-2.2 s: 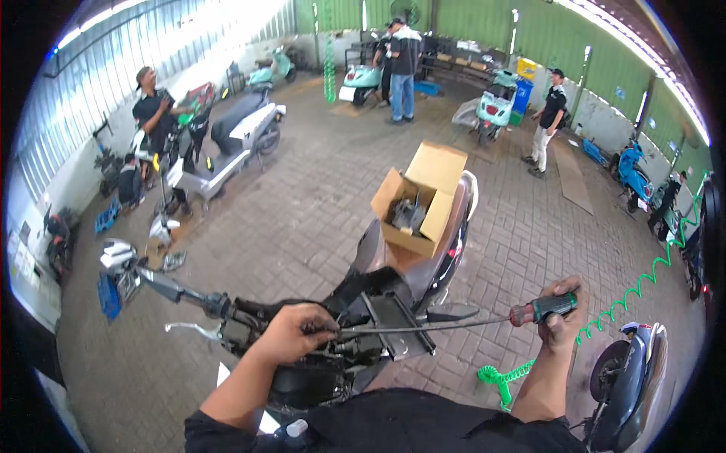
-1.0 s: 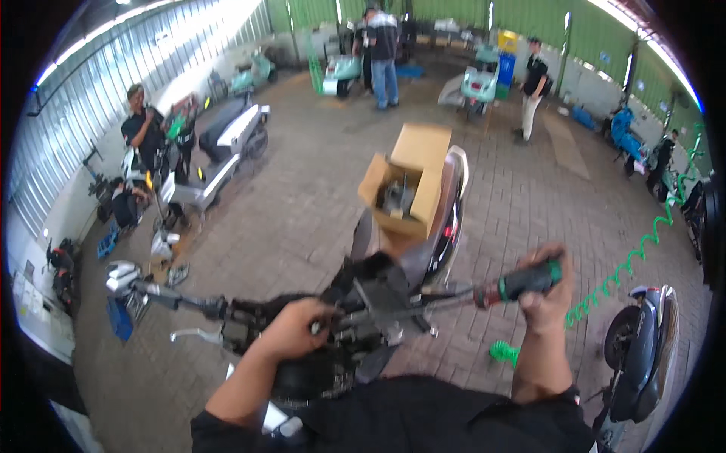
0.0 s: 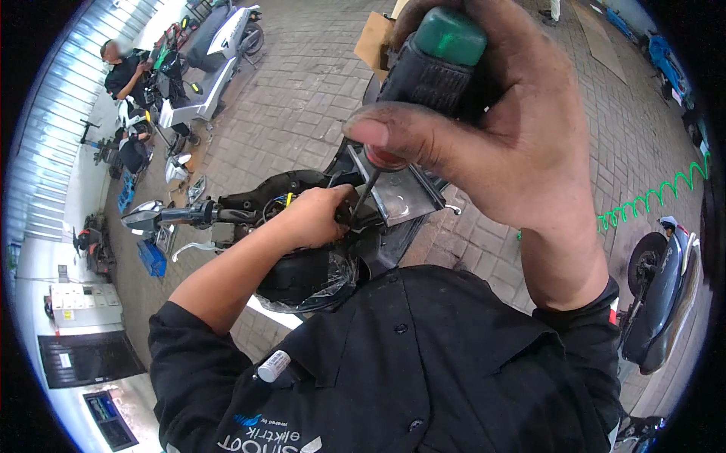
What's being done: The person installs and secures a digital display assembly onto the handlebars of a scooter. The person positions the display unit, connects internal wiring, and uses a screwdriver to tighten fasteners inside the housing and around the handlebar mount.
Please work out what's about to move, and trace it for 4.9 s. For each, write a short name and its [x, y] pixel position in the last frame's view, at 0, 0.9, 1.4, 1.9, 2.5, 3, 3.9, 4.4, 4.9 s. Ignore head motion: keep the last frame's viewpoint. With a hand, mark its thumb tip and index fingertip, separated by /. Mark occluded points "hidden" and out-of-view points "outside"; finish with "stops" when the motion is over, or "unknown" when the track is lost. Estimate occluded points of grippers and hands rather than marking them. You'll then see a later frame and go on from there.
long screwdriver with green and black handle: [411, 108] [329, 134] [282, 130] [286, 155] [308, 230] [313, 227] [333, 270] [341, 248] [337, 258]
black scooter handlebar assembly with display: [297, 226] [297, 260] [298, 258] [299, 262] [255, 251] [264, 243] [263, 245] [284, 246] [286, 246]
left hand: [341, 227]/[349, 202] [333, 231]/[343, 212] [321, 234]/[321, 212] [318, 235]/[318, 209] [331, 238]/[319, 223] [326, 238]/[320, 226] [333, 242]/[324, 228] [346, 241]/[342, 230] [352, 230]/[347, 220]
right hand: [367, 154]/[402, 51] [316, 164]/[337, 72] [301, 175]/[296, 96] [305, 206]/[286, 109] [314, 281]/[279, 184] [314, 257]/[264, 199] [318, 287]/[256, 250] [334, 280]/[263, 253] [343, 273]/[280, 234]

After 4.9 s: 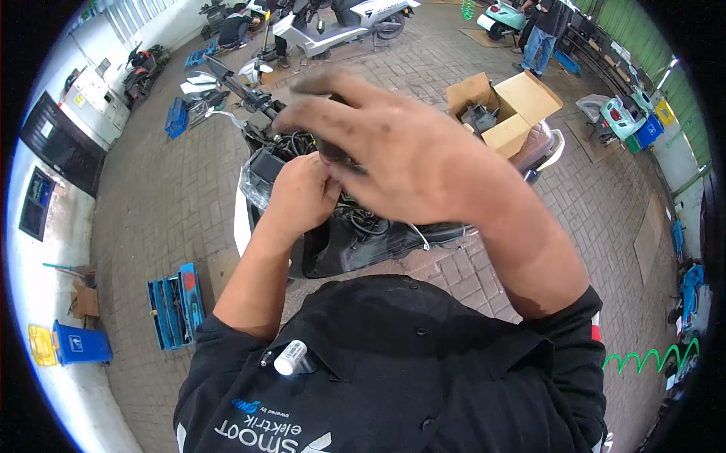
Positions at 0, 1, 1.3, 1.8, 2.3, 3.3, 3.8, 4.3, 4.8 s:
long screwdriver with green and black handle: [330, 147] hidden hidden hidden [365, 176] [553, 256] [486, 283] [480, 302] [446, 291]
black scooter handlebar assembly with display: [295, 156] [295, 152] [285, 145] [311, 165] [322, 163] [317, 159] [314, 166] [303, 175] [301, 136]
left hand: [346, 178]/[348, 170] [342, 181]/[339, 174] [341, 179]/[340, 163] [268, 172]/[267, 150] [288, 174]/[287, 152] [258, 217]/[253, 190] [397, 287]/[409, 274] [438, 229]/[438, 214] [355, 265]/[340, 261]
right hand: [324, 162]/[316, 106] [350, 167]/[347, 140] [335, 153]/[323, 144] [375, 163]/[381, 155] [363, 174]/[379, 154] [555, 319]/[581, 292] [475, 319]/[480, 314] [493, 327]/[496, 318] [462, 312]/[464, 303]

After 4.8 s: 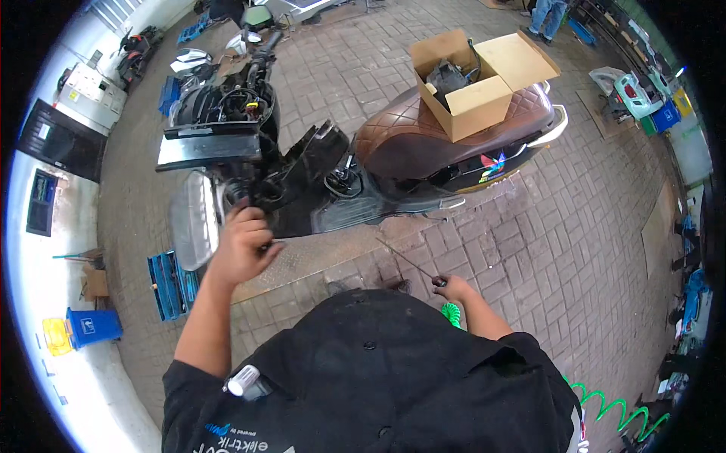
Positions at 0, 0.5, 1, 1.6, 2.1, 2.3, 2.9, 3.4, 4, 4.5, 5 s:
long screwdriver with green and black handle: [417, 267] [391, 229] [365, 202] [354, 187] [361, 165] [362, 160] hidden hidden hidden hidden hidden
black scooter handlebar assembly with display: [236, 119] [233, 114] [206, 157] [177, 192] [149, 186] [153, 185] [237, 148] [244, 133] [243, 128] [232, 133] [235, 130]
small silver bolt: hidden hidden hidden hidden hidden hidden [352, 205] [334, 126] [225, 128] [217, 139] [216, 145]
left hand: [281, 249]/[264, 246] [232, 254]/[215, 249] [186, 263]/[161, 248] [199, 262]/[170, 248] [187, 256]/[166, 242] [188, 259]/[169, 245] [218, 240]/[204, 240] [234, 229]/[213, 225] [246, 226]/[219, 214] [247, 230]/[218, 228] [246, 228]/[218, 226]
right hand: [433, 291]/[438, 280] [399, 255]/[409, 248] [362, 217]/[372, 214] [352, 201]/[355, 192] [358, 175]/[357, 177] [357, 174]/[357, 174] [351, 203]/[351, 201] [336, 115]/[337, 109] [230, 130]/[225, 120] [223, 143]/[219, 133] [220, 146]/[222, 135]

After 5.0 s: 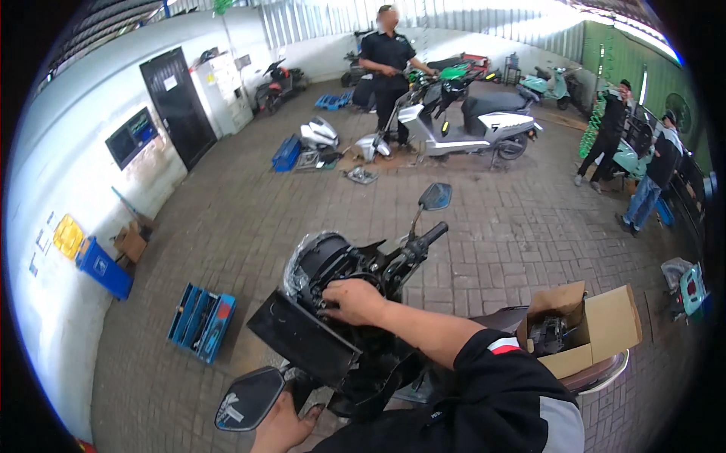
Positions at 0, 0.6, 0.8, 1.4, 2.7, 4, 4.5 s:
left hand: [316, 407]/[288, 383] [320, 403]/[283, 381] [325, 402]/[287, 381] [333, 399]/[297, 368] [319, 404]/[290, 380] [310, 408]/[278, 377] [308, 413]/[276, 377]
right hand: [324, 313]/[331, 302] [320, 308]/[332, 302] [324, 311]/[332, 299] [337, 302]/[344, 297] [323, 305]/[336, 300] [312, 305]/[332, 308] [313, 304]/[327, 304]

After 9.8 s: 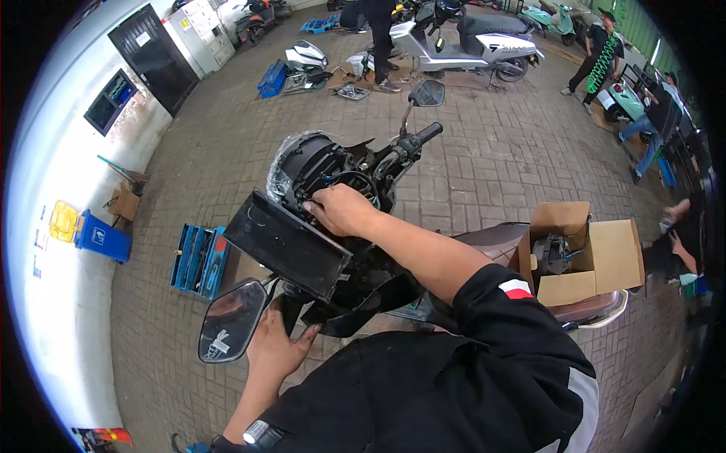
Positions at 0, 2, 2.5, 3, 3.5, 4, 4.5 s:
small silver bolt: hidden hidden hidden hidden [428, 222] [365, 159] [350, 160]
right hand: [308, 208]/[321, 208] [388, 266]/[392, 266] [384, 263]/[388, 269] [392, 268]/[393, 269] [423, 223]/[428, 220] [369, 168]/[365, 156] [356, 172]/[351, 158]

